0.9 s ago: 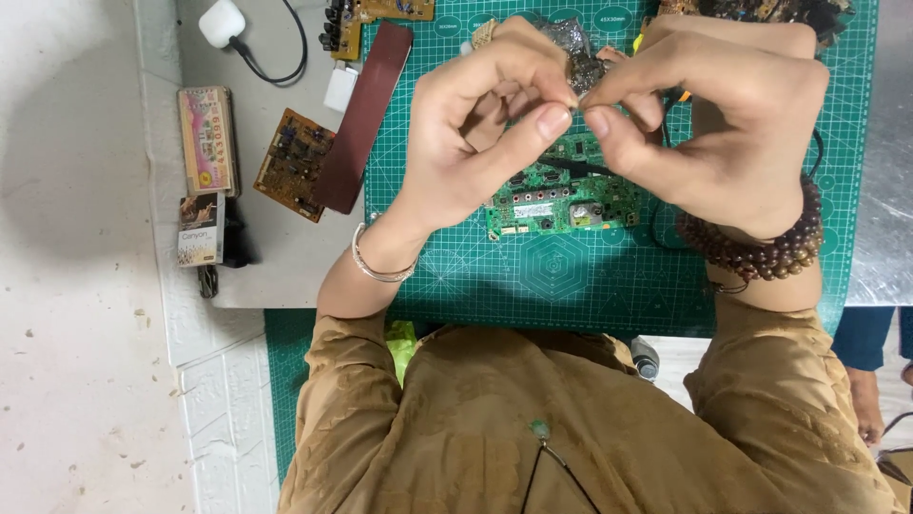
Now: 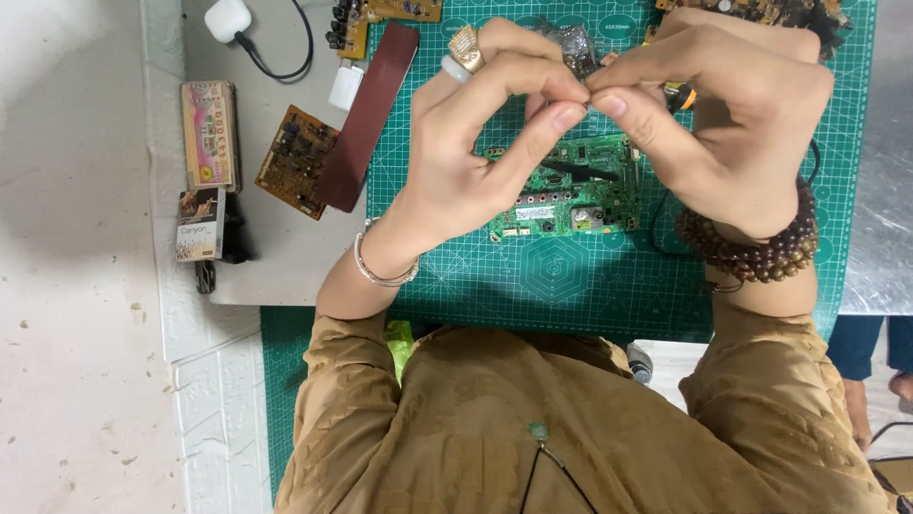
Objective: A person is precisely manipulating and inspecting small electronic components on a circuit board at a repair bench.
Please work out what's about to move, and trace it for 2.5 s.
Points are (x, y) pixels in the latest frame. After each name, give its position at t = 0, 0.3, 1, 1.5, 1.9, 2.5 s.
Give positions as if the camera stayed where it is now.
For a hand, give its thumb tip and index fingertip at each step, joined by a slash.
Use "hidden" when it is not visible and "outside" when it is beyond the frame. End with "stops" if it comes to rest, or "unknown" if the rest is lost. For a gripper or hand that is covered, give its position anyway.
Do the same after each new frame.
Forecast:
left hand: (576, 104)/(579, 97) (579, 107)/(581, 96) (585, 107)/(580, 90) (581, 86)/(566, 74) (570, 95)/(561, 77) (551, 92)/(552, 78)
right hand: (603, 98)/(603, 82) (602, 96)/(610, 74) (608, 90)/(607, 83) (590, 84)/(596, 78) (583, 96)/(599, 93) (601, 97)/(605, 85)

